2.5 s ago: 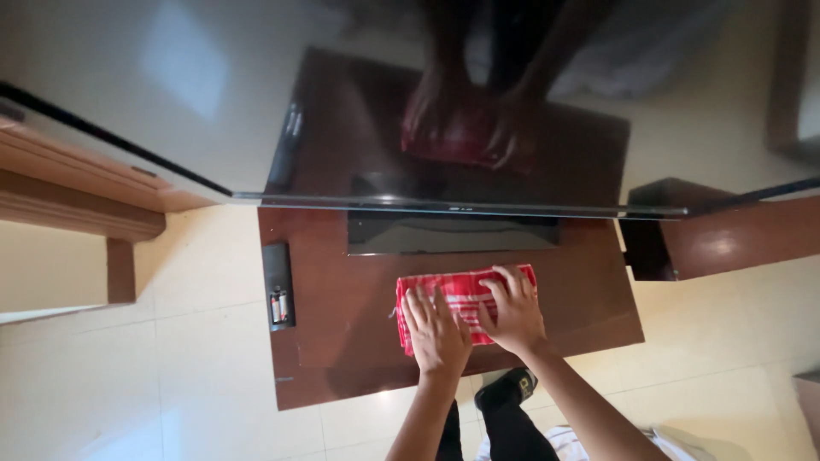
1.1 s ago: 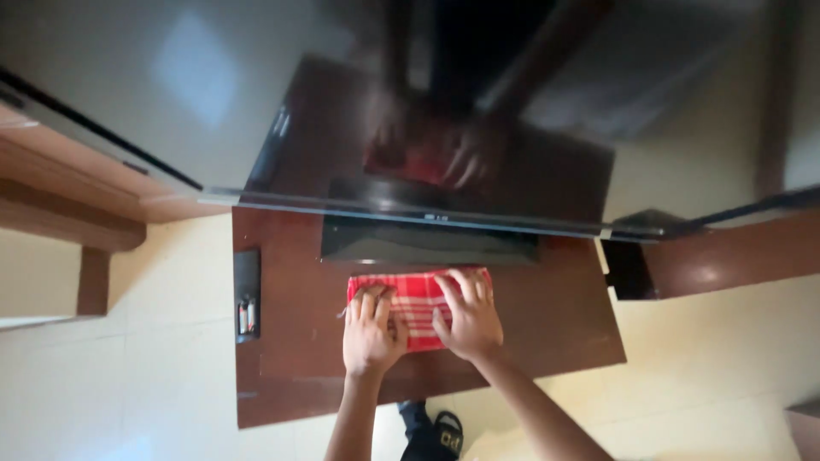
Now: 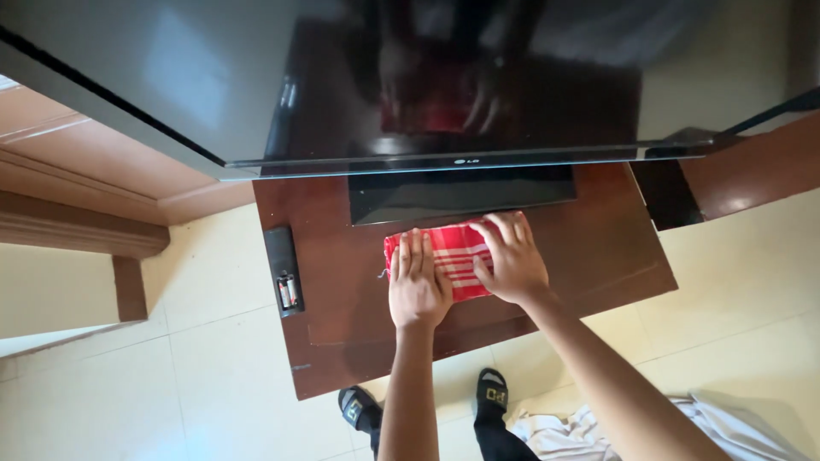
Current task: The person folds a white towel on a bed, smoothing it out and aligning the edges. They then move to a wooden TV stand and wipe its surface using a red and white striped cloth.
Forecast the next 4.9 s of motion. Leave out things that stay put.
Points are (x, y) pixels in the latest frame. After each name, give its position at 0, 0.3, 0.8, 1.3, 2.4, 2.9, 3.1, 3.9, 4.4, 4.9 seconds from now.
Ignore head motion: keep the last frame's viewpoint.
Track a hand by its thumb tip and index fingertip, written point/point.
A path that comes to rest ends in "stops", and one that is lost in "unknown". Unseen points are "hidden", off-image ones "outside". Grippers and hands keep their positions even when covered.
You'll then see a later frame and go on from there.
red and white striped cloth: (459, 261) (452, 255) (443, 284) (442, 283) (448, 289) (448, 290) (446, 287) (441, 291) (426, 289) (420, 282)
left hand: (437, 267)/(422, 235) (436, 260)/(418, 226) (424, 288)/(410, 253) (420, 286)/(407, 251) (426, 291)/(412, 261) (426, 298)/(413, 269) (428, 296)/(412, 266) (427, 305)/(413, 268) (421, 300)/(392, 264) (419, 291)/(386, 256)
right hand: (477, 256)/(479, 223) (469, 253)/(474, 217) (464, 281)/(469, 249) (460, 281)/(467, 248) (464, 292)/(468, 261) (462, 298)/(470, 270) (462, 296)/(466, 266) (453, 303)/(456, 263) (438, 305)/(443, 260) (432, 295)/(438, 253)

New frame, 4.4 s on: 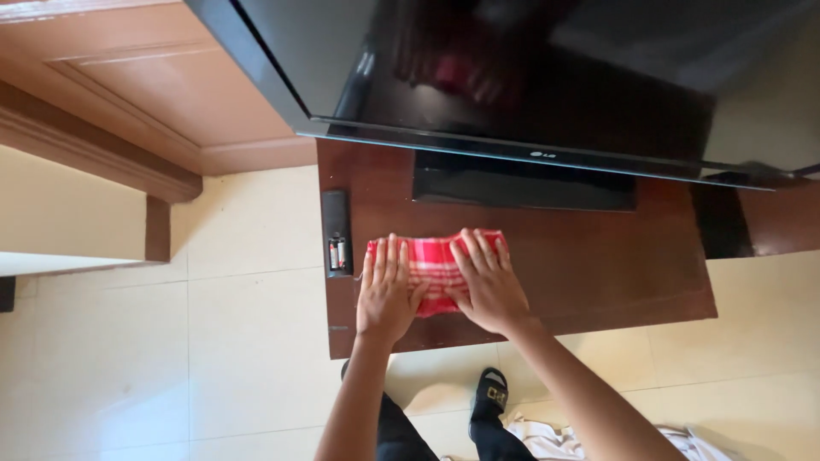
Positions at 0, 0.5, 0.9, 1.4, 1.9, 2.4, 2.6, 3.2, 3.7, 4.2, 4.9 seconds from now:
red and white striped cloth: (434, 271) (428, 263) (422, 266) (427, 274) (438, 284) (483, 296) (483, 292) (479, 252) (476, 246) (476, 246) (450, 276)
left hand: (428, 282)/(399, 242) (426, 272)/(393, 232) (420, 275)/(386, 238) (423, 281)/(389, 241) (435, 292)/(401, 254) (478, 308)/(449, 264) (477, 304)/(447, 260) (476, 264)/(439, 227) (473, 257)/(439, 221) (472, 259)/(440, 223) (443, 292)/(410, 259)
right hand: (444, 289)/(454, 242) (439, 277)/(449, 234) (436, 283)/(447, 239) (440, 290)/(451, 248) (450, 300)/(462, 257) (498, 314)/(506, 267) (499, 312)/(506, 263) (489, 269)/(502, 223) (485, 260)/(502, 217) (484, 259)/(500, 217) (459, 292)/(471, 250)

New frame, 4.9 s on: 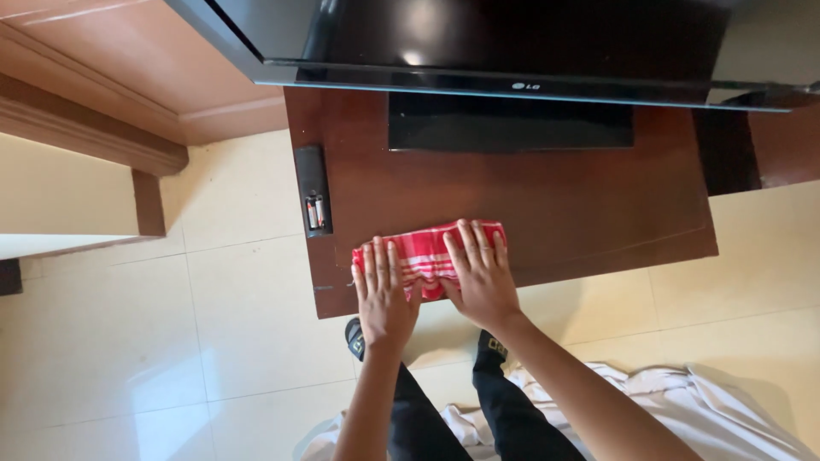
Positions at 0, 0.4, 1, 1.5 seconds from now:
red and white striped cloth: (429, 261) (425, 267) (438, 283) (435, 267)
left hand: (422, 277)/(388, 243) (421, 278)/(383, 247) (438, 293)/(407, 258) (431, 280)/(399, 246)
right hand: (439, 278)/(452, 234) (438, 285)/(446, 242) (455, 304)/(453, 265) (455, 286)/(454, 248)

